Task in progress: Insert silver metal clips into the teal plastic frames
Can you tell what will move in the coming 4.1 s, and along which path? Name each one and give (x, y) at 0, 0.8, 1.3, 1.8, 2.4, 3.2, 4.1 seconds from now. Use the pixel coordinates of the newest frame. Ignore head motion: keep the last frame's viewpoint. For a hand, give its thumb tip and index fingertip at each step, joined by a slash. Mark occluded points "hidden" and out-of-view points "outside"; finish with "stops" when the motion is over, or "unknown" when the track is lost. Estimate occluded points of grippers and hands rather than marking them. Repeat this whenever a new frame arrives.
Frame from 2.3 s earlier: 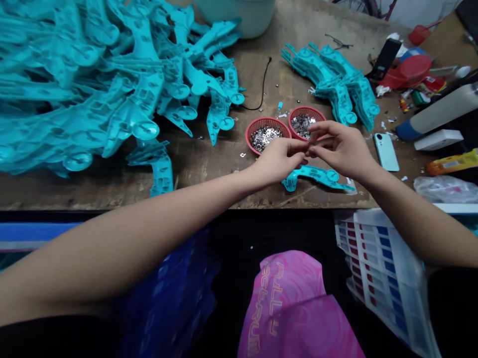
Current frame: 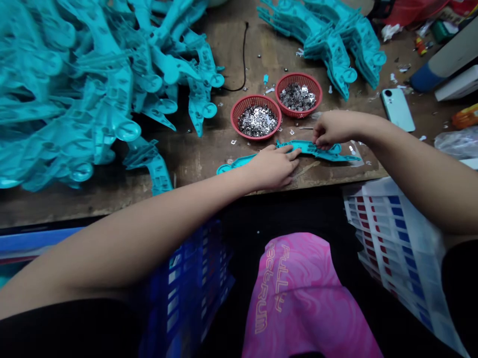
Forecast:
small silver metal clip: hidden hidden hidden hidden (275, 105) (285, 116) (288, 115)
left hand: (288, 177)/(296, 164) (287, 176)/(295, 164) (265, 128)/(271, 127) unknown
right hand: (313, 149)/(312, 148) (317, 142)/(315, 141) (314, 141)/(311, 142) (299, 140)/(305, 139) (280, 121)/(273, 110) (284, 126)/(285, 130) (287, 134)/(290, 140)

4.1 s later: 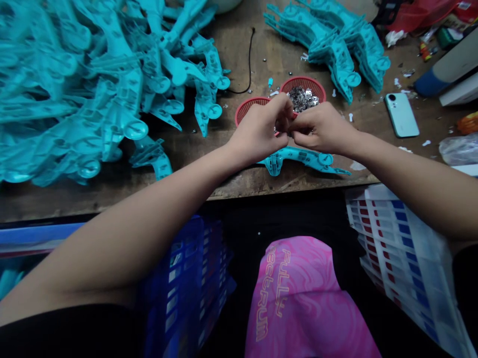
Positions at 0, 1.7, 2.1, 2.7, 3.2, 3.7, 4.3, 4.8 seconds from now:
teal plastic frame: (274, 159) (275, 159) (268, 158) (266, 157) (266, 156) (264, 155) (266, 158) (265, 163)
thin metal tool: (305, 130) (305, 130) (305, 130) (305, 130) (305, 130) (305, 130) (309, 129) (304, 142)
small silver metal clip: (292, 117) (299, 139) (297, 148) (298, 152) hidden hidden hidden hidden
left hand: (286, 139)/(287, 122) (294, 165)/(298, 145) (285, 177)/(297, 150) (283, 178)/(298, 150) (283, 177)/(297, 150) (282, 177)/(297, 150) (282, 177)/(295, 153) (281, 176)/(290, 152)
right hand: (290, 136)/(293, 141) (299, 140)/(301, 143) (299, 149)/(296, 154) (300, 150)/(296, 154) (302, 151)/(302, 151) (301, 149)/(298, 151) (324, 129)/(319, 130) (308, 146)/(316, 143)

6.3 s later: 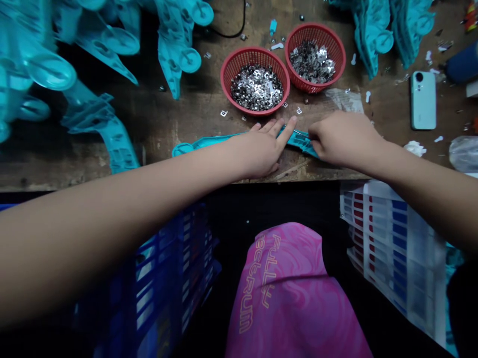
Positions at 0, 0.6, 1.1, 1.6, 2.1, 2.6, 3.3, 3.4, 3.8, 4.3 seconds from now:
teal plastic frame: (261, 141) (260, 142) (260, 144) (257, 141) (255, 144) (267, 149) (274, 159) (274, 156) (252, 71) outside
thin metal tool: (302, 133) (301, 135) (326, 111) (318, 110) (318, 99) hidden hidden hidden hidden hidden
left hand: (275, 163)/(295, 119) (285, 162)/(300, 128) (274, 148)/(297, 124) (269, 161)/(289, 134) (284, 148)/(285, 122) (279, 150)/(281, 138) (284, 154)/(281, 148) (283, 151)/(280, 147) (289, 102)/(288, 111) (269, 116)/(283, 97)
right hand: (310, 141)/(311, 138) (314, 140)/(308, 140) (328, 126)/(327, 124) (303, 130)/(300, 124) (312, 121)/(308, 123) (301, 137)/(294, 139) (302, 133)/(301, 133) (305, 120)/(302, 123) (309, 134)/(293, 66) outside

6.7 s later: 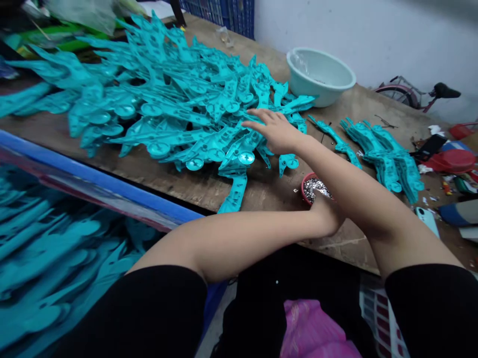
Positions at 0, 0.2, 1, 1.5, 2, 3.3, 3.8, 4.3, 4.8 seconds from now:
teal plastic frame: (250, 141) (259, 145) (353, 268) (325, 232) (324, 231) (322, 224) stops
right hand: (268, 144)/(246, 125) (264, 135)/(249, 135) (401, 271)/(391, 283) (348, 197)/(343, 197) (357, 193)/(352, 190) unknown

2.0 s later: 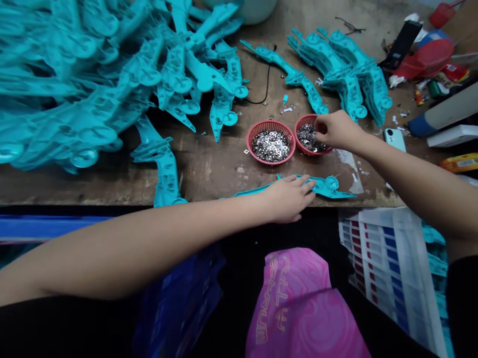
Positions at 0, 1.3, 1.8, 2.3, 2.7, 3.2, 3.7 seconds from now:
small silver metal clip: hidden hidden hidden hidden (308, 145) (303, 146) (309, 155)
left hand: (294, 212)/(309, 195) (274, 157)/(272, 154) (275, 149)/(278, 146) (281, 152)/(286, 151) (304, 152)/(305, 142) (295, 150)/(298, 146) (302, 166)/(308, 162)

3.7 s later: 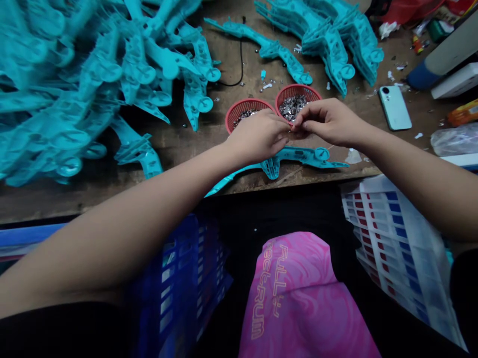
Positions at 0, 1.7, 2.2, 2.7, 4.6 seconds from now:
small silver metal clip: (291, 127) (290, 154) (289, 154) (289, 154) hidden
right hand: (293, 133)/(294, 128) (291, 160)/(291, 159) (289, 159)/(289, 157) (293, 158)/(292, 162) unknown

